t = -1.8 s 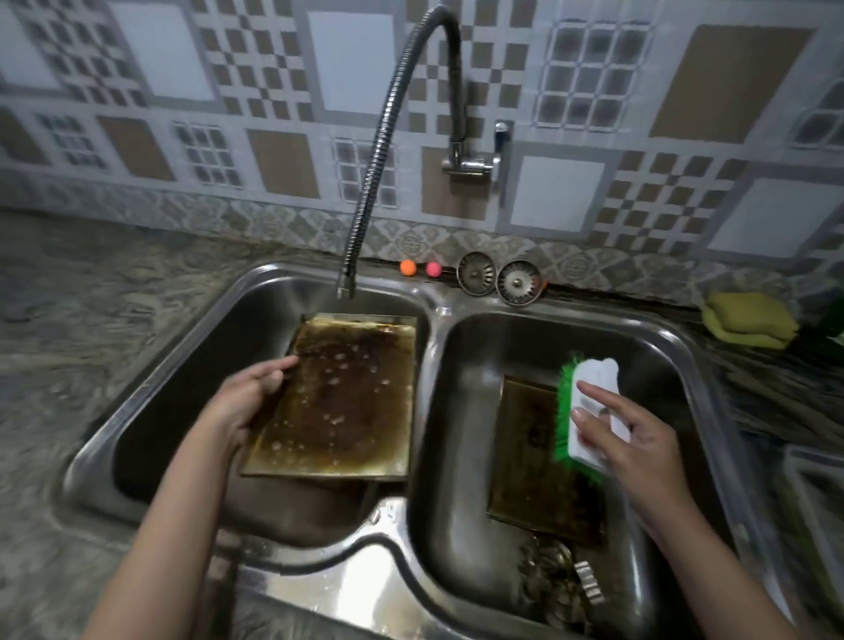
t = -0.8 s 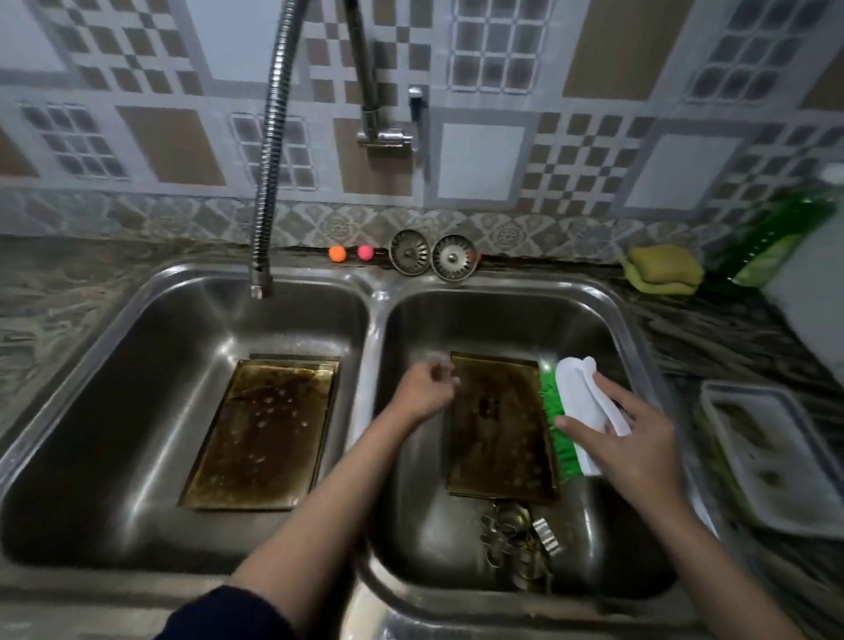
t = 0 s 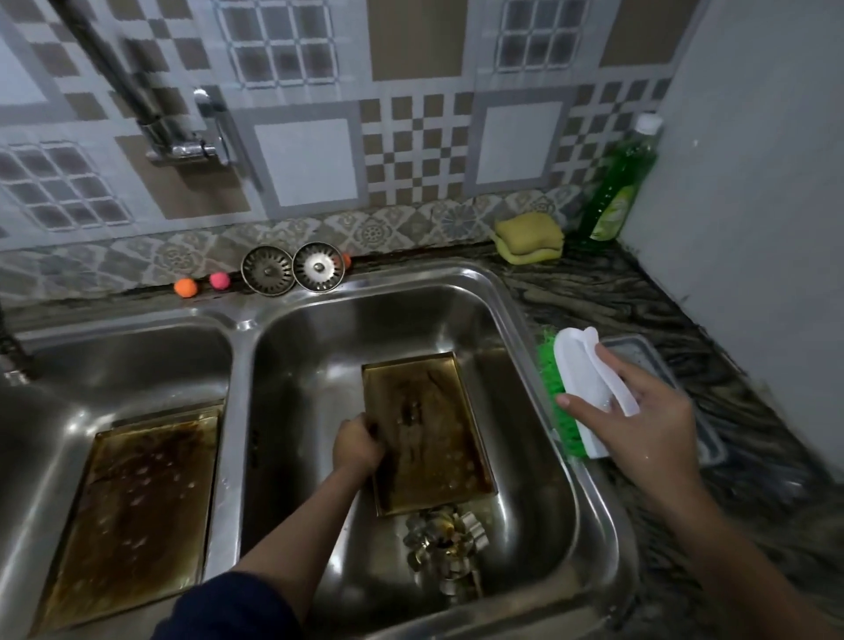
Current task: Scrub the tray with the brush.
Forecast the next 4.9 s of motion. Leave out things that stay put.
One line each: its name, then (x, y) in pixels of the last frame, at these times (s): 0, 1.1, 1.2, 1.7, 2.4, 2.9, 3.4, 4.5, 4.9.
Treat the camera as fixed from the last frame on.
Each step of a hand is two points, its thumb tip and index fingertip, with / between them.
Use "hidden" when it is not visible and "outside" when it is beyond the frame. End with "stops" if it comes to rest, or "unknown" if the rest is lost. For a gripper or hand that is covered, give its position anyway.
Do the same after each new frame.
white scrub brush with green bristles: (580, 392) (632, 371) (628, 377) (626, 385) (424, 352) (415, 331) (362, 347) (392, 368) (423, 357)
stained golden baking tray: (425, 433) (421, 426) (420, 426) (419, 406) (414, 420) (419, 441) (382, 406) (314, 393) (344, 457)
left hand: (385, 441)/(381, 424) (385, 414)/(381, 380) (387, 412)/(384, 380) (383, 406)/(382, 367) (358, 402)/(356, 365) (339, 415)/(341, 393) (322, 383)/(322, 354) (259, 382)/(258, 357) (278, 426)/(281, 402)
right hand: (560, 402)/(597, 345) (609, 378)/(642, 329) (608, 385)/(636, 339) (608, 397)/(634, 354) (406, 358)/(437, 313) (398, 332)/(424, 300) (350, 353)/(378, 309) (374, 367)/(403, 335) (405, 355)/(436, 328)

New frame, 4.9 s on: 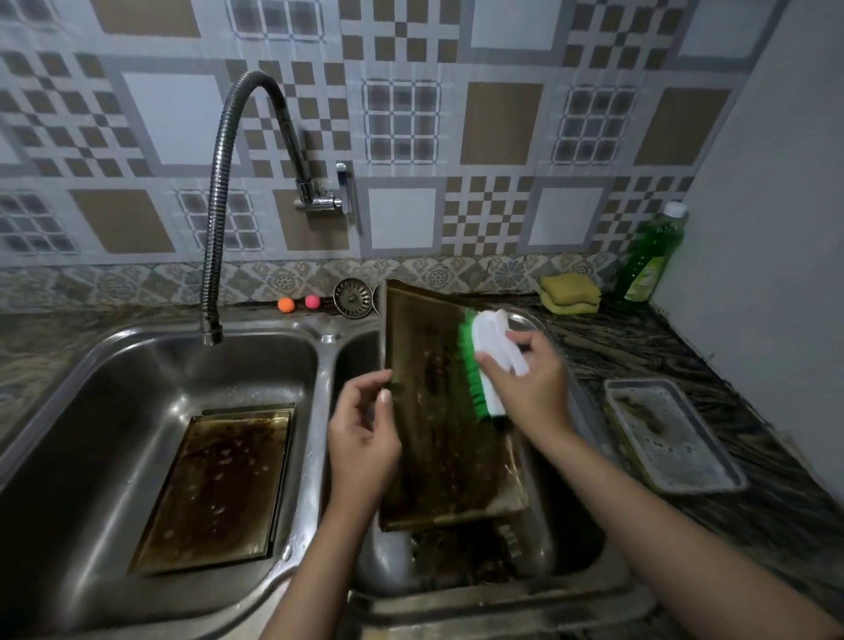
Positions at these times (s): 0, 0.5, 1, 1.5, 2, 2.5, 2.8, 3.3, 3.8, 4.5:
white scrub brush with green bristles: (491, 360) (496, 408) (547, 400) (542, 407) (536, 389) (504, 341) (489, 337) (499, 360) (515, 391) (511, 336)
stained golden baking tray: (444, 406) (383, 408) (459, 424) (503, 427) (512, 465) (520, 455) (497, 449) (471, 412) (417, 393) (462, 395)
left hand: (385, 393)/(392, 374) (311, 410)/(311, 392) (369, 425)/(374, 408) (503, 408)/(522, 410) (471, 462)/(467, 421) (467, 460)/(458, 427) (437, 452)/(433, 420) (424, 422)/(413, 394) (372, 405)/(370, 382) (469, 430)/(477, 406)
right hand: (477, 357)/(503, 340) (486, 408)/(505, 370) (511, 429)/(512, 401) (503, 442)/(509, 430) (523, 381)/(539, 338) (493, 339)/(522, 287) (475, 333)/(502, 285) (483, 359)/(510, 314) (491, 397)/(516, 346) (464, 353)/(467, 329)

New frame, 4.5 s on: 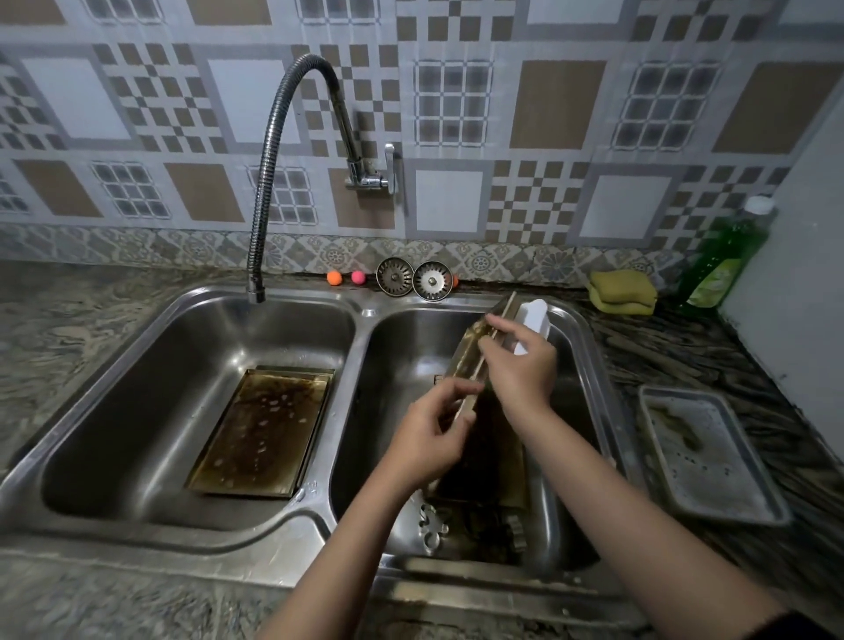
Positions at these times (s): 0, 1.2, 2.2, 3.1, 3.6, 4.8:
white scrub brush with green bristles: (531, 325) (484, 412) (544, 456) (725, 426) (706, 435) (487, 409)
stained golden baking tray: (472, 376) (218, 406) (255, 433) stops
stained golden baking tray: (485, 468) (485, 468) (477, 437) (487, 414) (493, 352) (507, 382)
left hand: (474, 411)/(485, 389) (152, 394)/(167, 375) (449, 447)/(448, 439) (462, 403)/(465, 373) (458, 377)/(468, 339) (439, 385)/(444, 370)
right hand: (482, 337)/(487, 313) (480, 398)/(475, 385) (524, 456)/(563, 408) (695, 428)/(737, 383) (679, 442)/(714, 398) (476, 424)/(498, 361)

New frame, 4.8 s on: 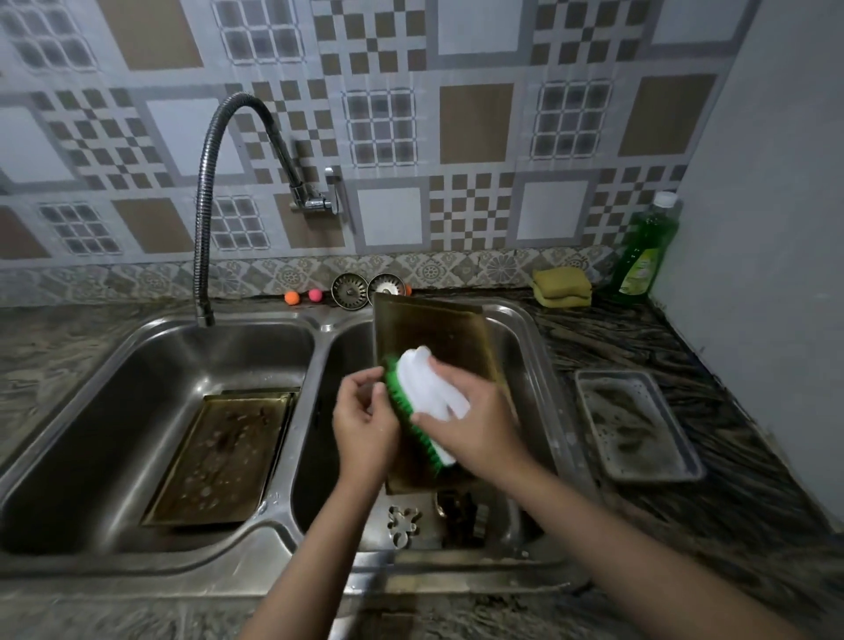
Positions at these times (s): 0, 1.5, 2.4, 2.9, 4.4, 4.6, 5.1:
white scrub brush with green bristles: (425, 402) (483, 368) (452, 390) (459, 348) (431, 324) (403, 295) (278, 372)
stained golden baking tray: (442, 376) (367, 403) (413, 436) (424, 447) (375, 412) (324, 405) (188, 452)
left hand: (381, 386)/(384, 372) (301, 401)/(302, 385) (380, 363)/(426, 368) (396, 415)/(401, 384) (391, 433)/(387, 388) (288, 405)/(292, 384) (130, 440)/(149, 421)
right hand: (414, 417)/(432, 358) (463, 365)/(483, 311) (426, 409)/(418, 391) (447, 339)/(477, 300) (391, 348)/(384, 329) (377, 315)/(373, 290) (267, 350)/(273, 347)

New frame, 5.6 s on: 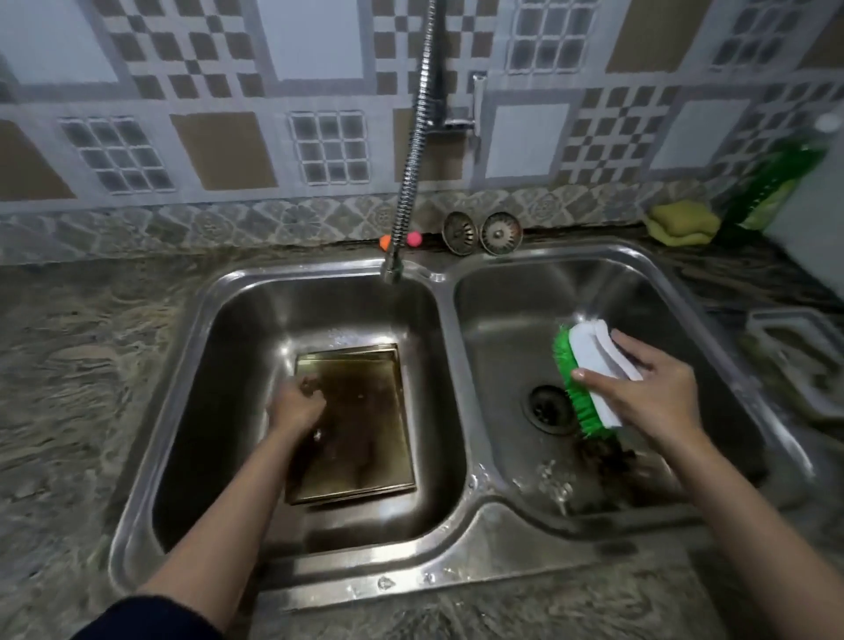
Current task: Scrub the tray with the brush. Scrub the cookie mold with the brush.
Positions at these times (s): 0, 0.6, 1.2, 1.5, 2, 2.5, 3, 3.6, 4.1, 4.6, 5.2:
white scrub brush with green bristles: (591, 376) (706, 398) (843, 338) (820, 350) (671, 383) (629, 388) (620, 418) (619, 379) (599, 378) (612, 373) (616, 408)
metal cookie mold: (555, 483) (590, 434) (620, 391) (658, 382) (656, 409) (628, 408) (607, 403) (608, 384) (605, 387) (602, 390) (428, 487)
left hand: (323, 395)/(325, 383) (592, 502)/(563, 450) (619, 394)/(604, 377) (644, 378)/(628, 359) (646, 385)/(641, 369) (611, 400)/(613, 383) (614, 416)/(580, 380) (600, 370)/(607, 366) (590, 386)/(603, 381) (584, 379)/(585, 379) (422, 498)/(422, 480)
right hand: (571, 371)/(604, 333) (692, 398)/(706, 353) (825, 337)/outside (802, 349)/(819, 312) (672, 384)/(674, 347) (625, 388)/(629, 354) (620, 396)/(611, 392) (621, 370)/(618, 349) (596, 375)/(600, 352) (605, 365)/(616, 349) (610, 404)/(612, 371)

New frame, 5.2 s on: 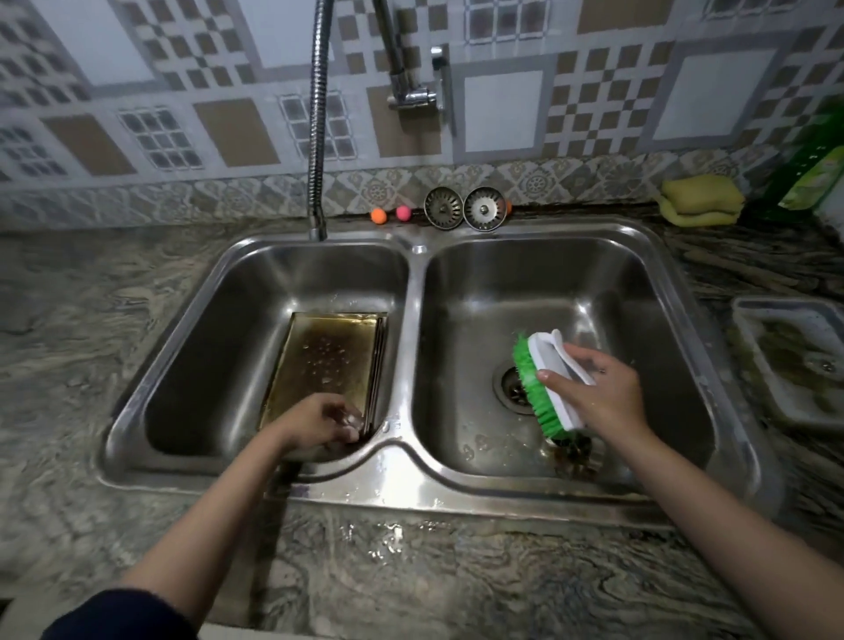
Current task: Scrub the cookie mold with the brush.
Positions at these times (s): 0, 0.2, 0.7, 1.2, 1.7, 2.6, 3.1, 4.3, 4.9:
white scrub brush with green bristles: (550, 383) (542, 395) (628, 380) (691, 393) (802, 342) (602, 358) (543, 349) (545, 353) (555, 355)
metal cookie mold: (563, 429) (563, 429) (563, 429) (572, 432) (577, 399) (558, 384) (522, 372) stops
left hand: (355, 438)/(359, 423) (346, 451)/(363, 424) (516, 380)/(520, 360) (566, 449)/(580, 422) (589, 423)/(588, 389) (573, 357)/(584, 364) (528, 352)/(546, 361) (523, 337)/(533, 338) (528, 343)/(541, 348)
right hand: (537, 376)/(557, 347) (529, 386)/(551, 356) (619, 368)/(646, 343) (683, 382)/(711, 358) (794, 328)/(833, 302) (597, 350)/(617, 323) (543, 339)/(557, 325) (547, 338)/(559, 333) (548, 346)/(566, 333)

